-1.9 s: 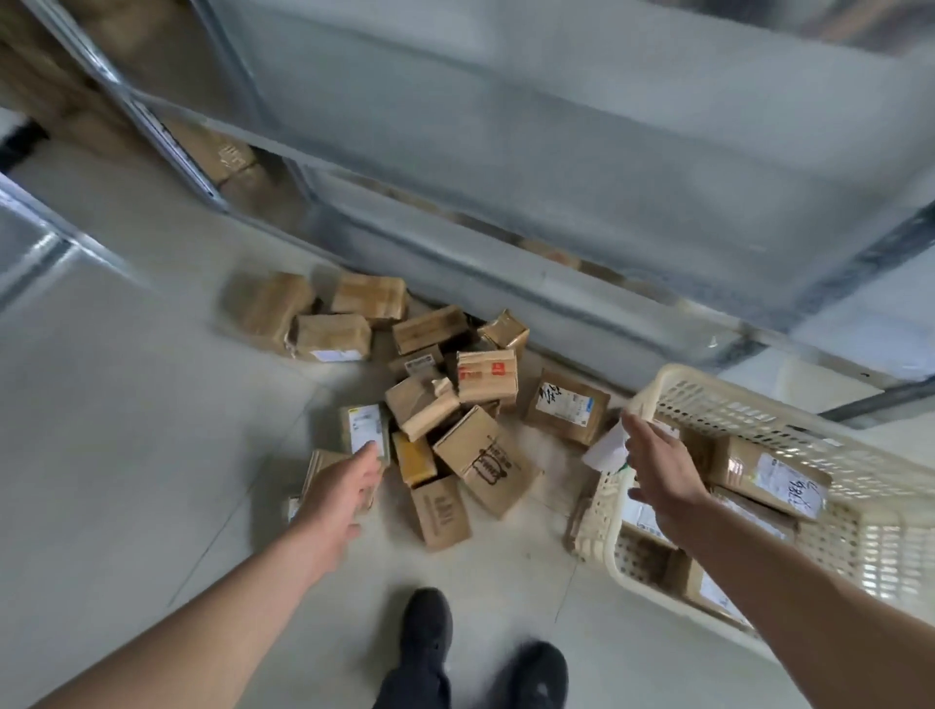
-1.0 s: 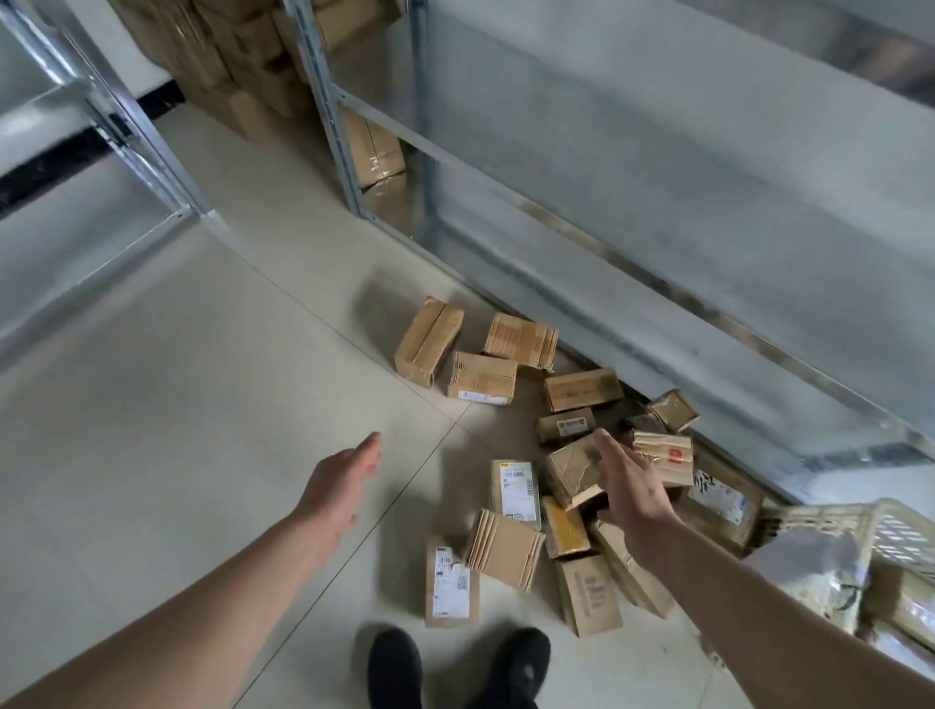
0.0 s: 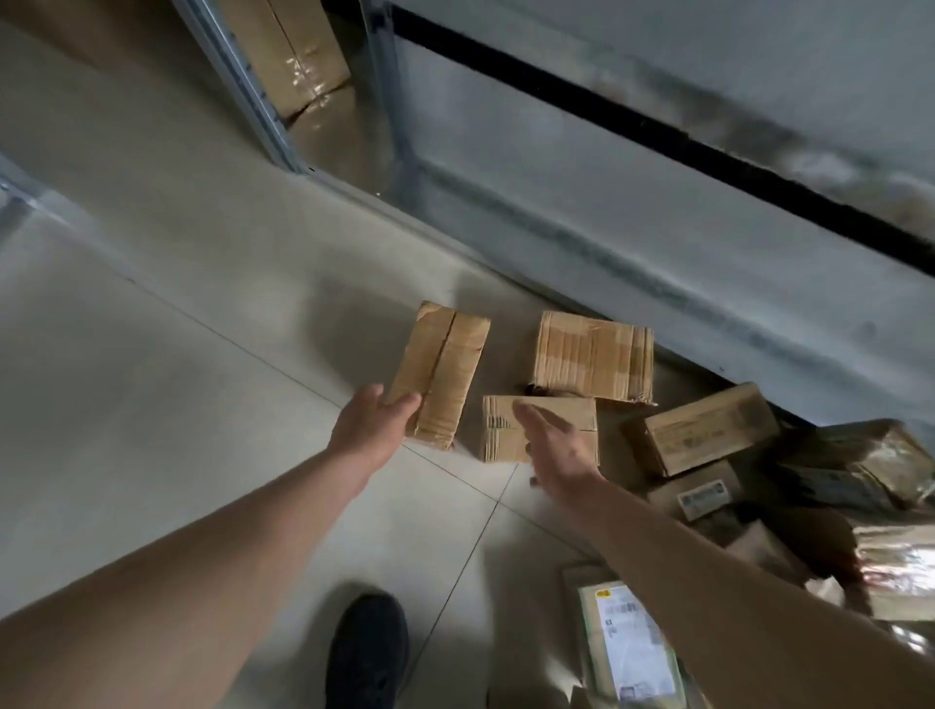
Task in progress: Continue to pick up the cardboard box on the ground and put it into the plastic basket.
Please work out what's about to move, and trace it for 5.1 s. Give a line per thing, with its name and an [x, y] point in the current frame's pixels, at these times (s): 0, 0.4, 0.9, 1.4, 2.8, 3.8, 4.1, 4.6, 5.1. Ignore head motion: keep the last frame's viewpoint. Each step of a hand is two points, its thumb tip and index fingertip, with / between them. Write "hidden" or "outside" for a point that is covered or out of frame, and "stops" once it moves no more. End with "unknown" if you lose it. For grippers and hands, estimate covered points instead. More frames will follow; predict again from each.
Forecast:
corrugated cardboard box with yellow-marked label: [440, 374] [437, 382] [472, 463] [770, 615] hidden outside outside outside outside
left hand: [415, 388]/[381, 385] [409, 397]/[412, 410] [476, 452]/[496, 441] [743, 437]/[643, 558] unknown
right hand: [520, 399]/[504, 416] [440, 402]/[445, 396] [491, 480]/[522, 420] outside unknown

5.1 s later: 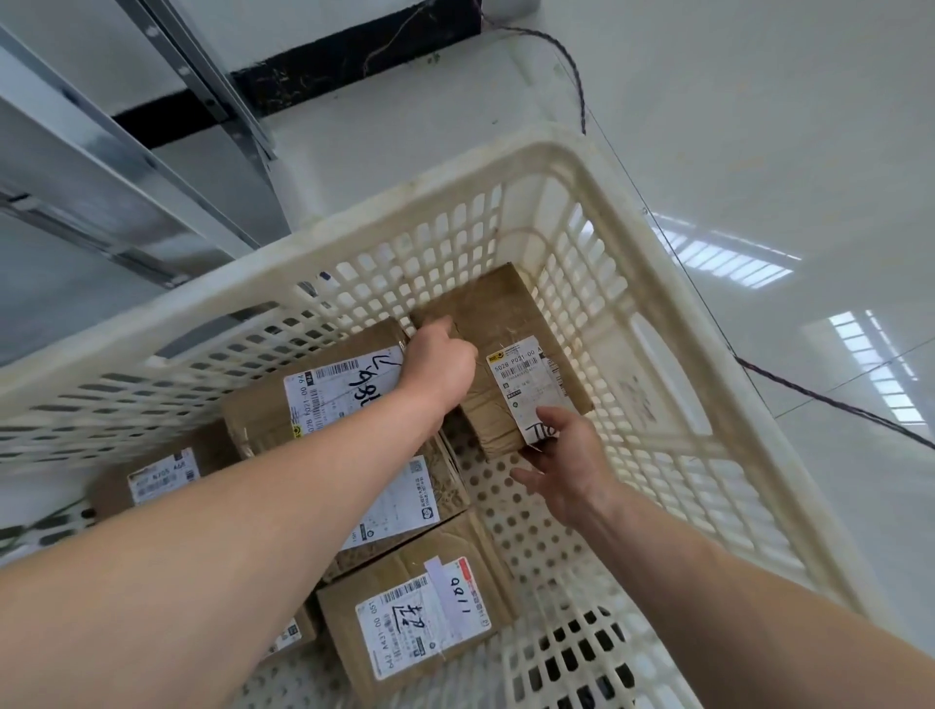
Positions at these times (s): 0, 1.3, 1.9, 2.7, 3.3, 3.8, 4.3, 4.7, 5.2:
corrugated cardboard box with yellow-marked label: [504, 361] [456, 393] stops

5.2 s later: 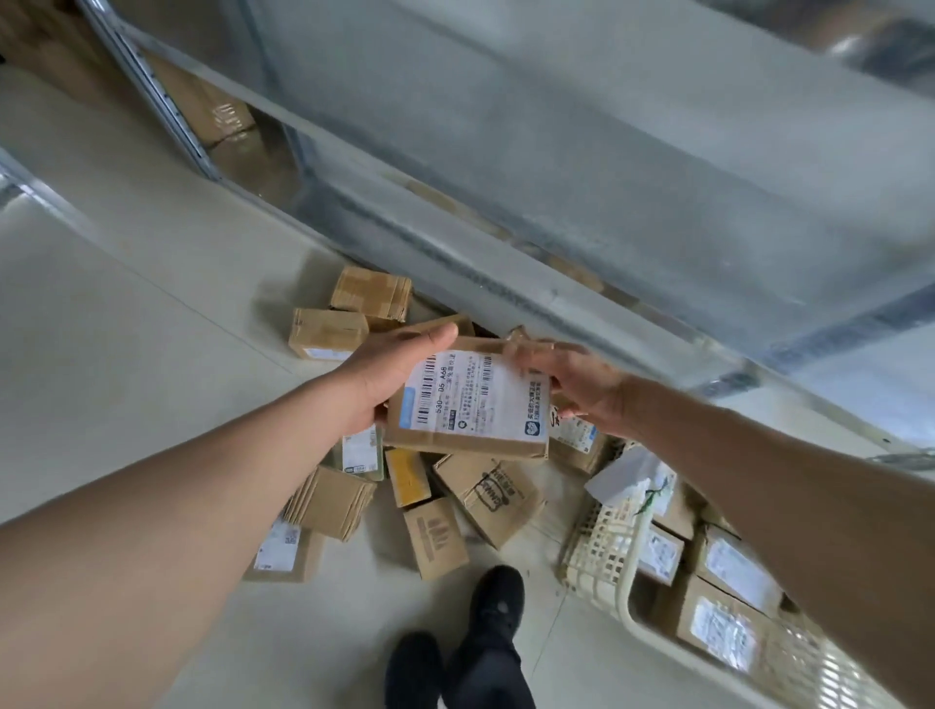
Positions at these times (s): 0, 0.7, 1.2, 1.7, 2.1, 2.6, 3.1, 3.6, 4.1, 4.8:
small cardboard box with blue-striped label: [470, 399] [861, 574] [933, 686] [710, 604] [632, 592] [634, 590] [629, 594] [720, 611] [833, 679] [800, 656]
left hand: [467, 329]/[457, 359] [846, 557]/[856, 550] [921, 663]/[934, 647] [725, 579]/[705, 580] [625, 570]/[619, 558] [626, 561]/[611, 544] [638, 569]/[609, 551] [728, 575]/[710, 565] [833, 667]/[818, 648] [826, 670]/[774, 617]
right hand: [501, 350]/[495, 373] outside/[929, 569] outside [763, 592]/[751, 599] [667, 570]/[662, 579] [668, 563]/[663, 582] [658, 594]/[662, 576] [766, 621]/[751, 602] [872, 677]/[872, 671] [835, 656]/[845, 657]

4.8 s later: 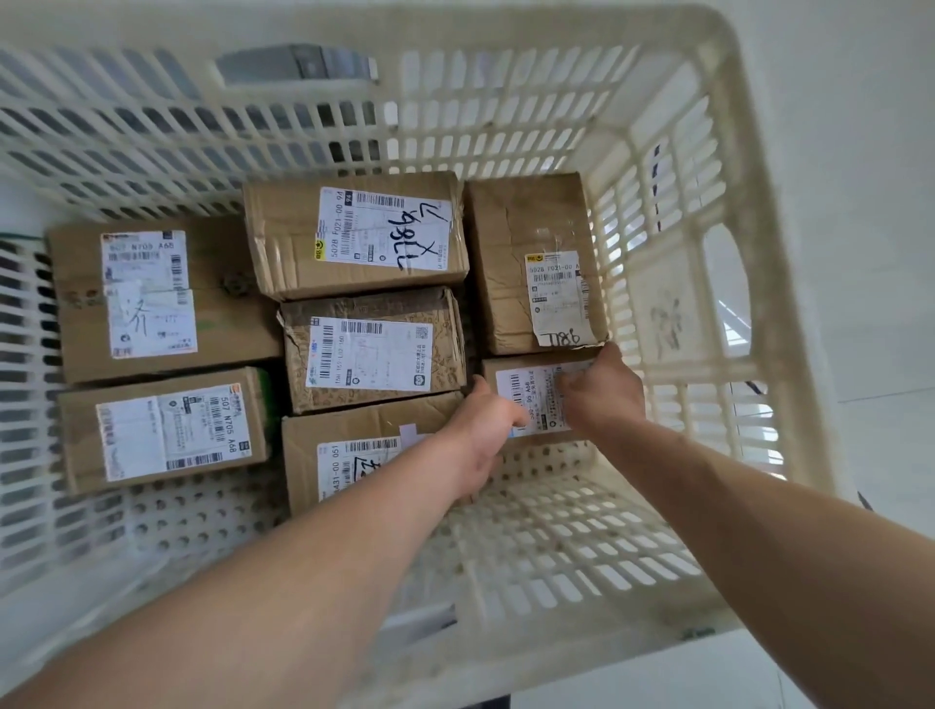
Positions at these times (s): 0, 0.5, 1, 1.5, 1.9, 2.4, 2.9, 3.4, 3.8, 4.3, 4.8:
left hand: [532, 423]/[479, 374] [459, 448]/[469, 398] unknown
right hand: [569, 373]/[589, 360] [600, 359]/[608, 334] unknown

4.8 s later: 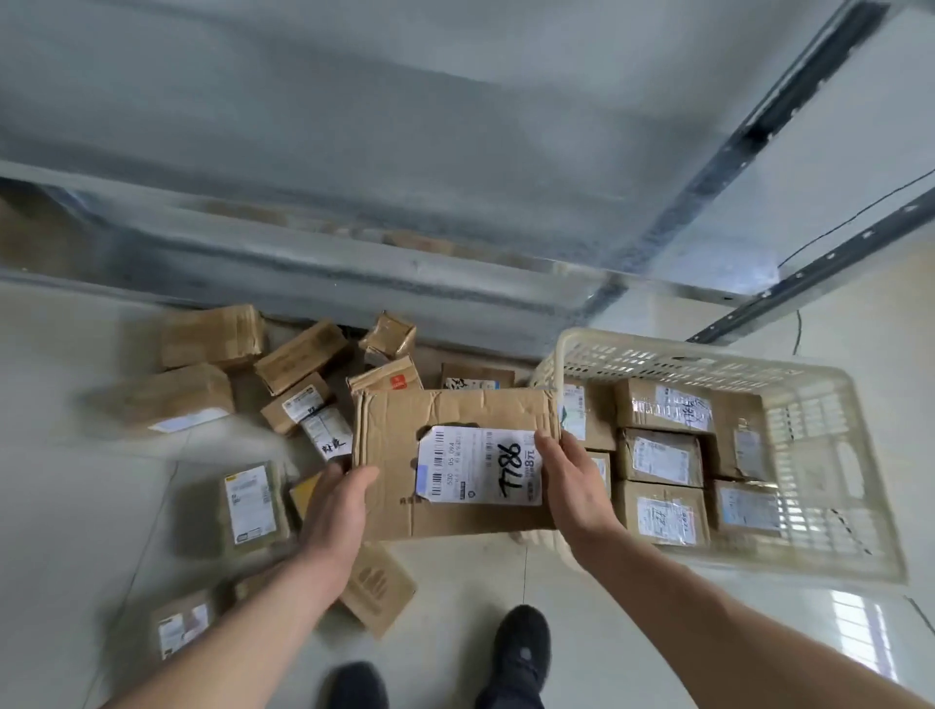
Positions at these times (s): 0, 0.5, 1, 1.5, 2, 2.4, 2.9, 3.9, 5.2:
large cardboard box with black logo and 7786 label: [456, 462] [706, 434] [627, 404] [609, 399] [597, 397] [598, 394] [610, 387] stops
left hand: [377, 461]/[379, 469] [654, 436]/[651, 440] [595, 413]/[569, 377] [582, 419]/[556, 376] [573, 426]/[590, 390] [571, 414]/[591, 386] [608, 442]/[601, 392] [281, 596]/[225, 558] [48, 440]/[18, 426]
right hand: [535, 426]/[529, 431] [771, 413]/[764, 429] [670, 407]/[663, 411] [648, 408]/[642, 404] [639, 408]/[634, 395] [641, 407]/[638, 393] [651, 382]/[657, 373] [420, 400]/[437, 391] [144, 355]/[188, 361]

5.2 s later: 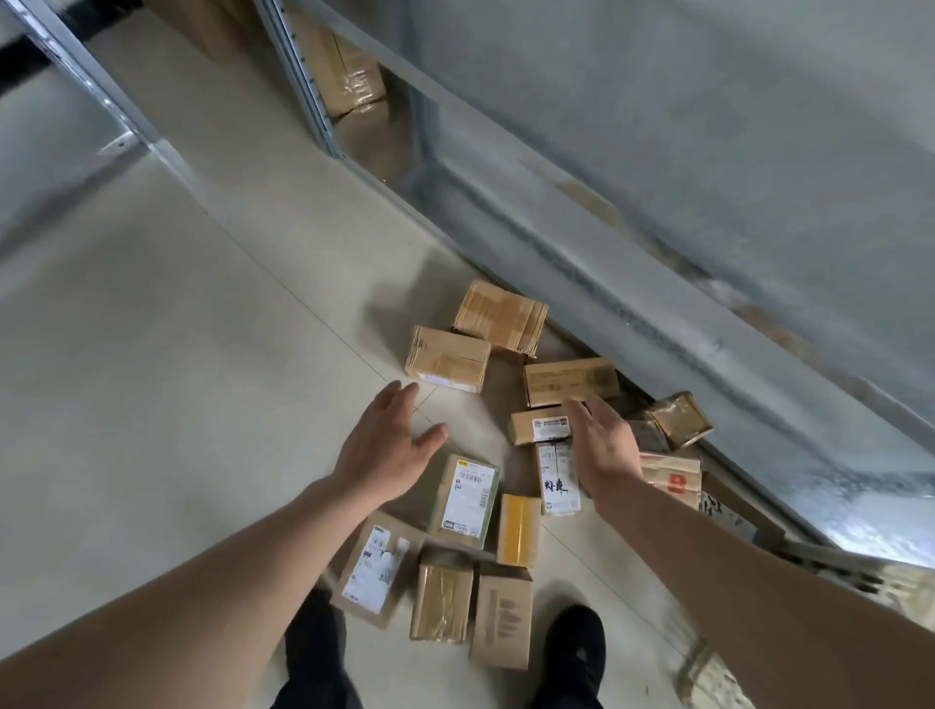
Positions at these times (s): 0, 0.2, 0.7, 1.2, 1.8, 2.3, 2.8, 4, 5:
taped cardboard box with QR-code label: [447, 360] [447, 360] [448, 359] [433, 411] [505, 441] [908, 670] outside outside outside
left hand: [443, 419]/[412, 380] [436, 383]/[422, 362] [423, 369]/[424, 364] [406, 399]/[410, 401] [447, 445]/[470, 426] [837, 627]/[830, 628] outside outside outside
right hand: [566, 392]/[564, 394] [517, 377]/[523, 379] [460, 376]/[466, 372] [455, 412]/[455, 411] [564, 473]/[551, 436] outside outside outside outside

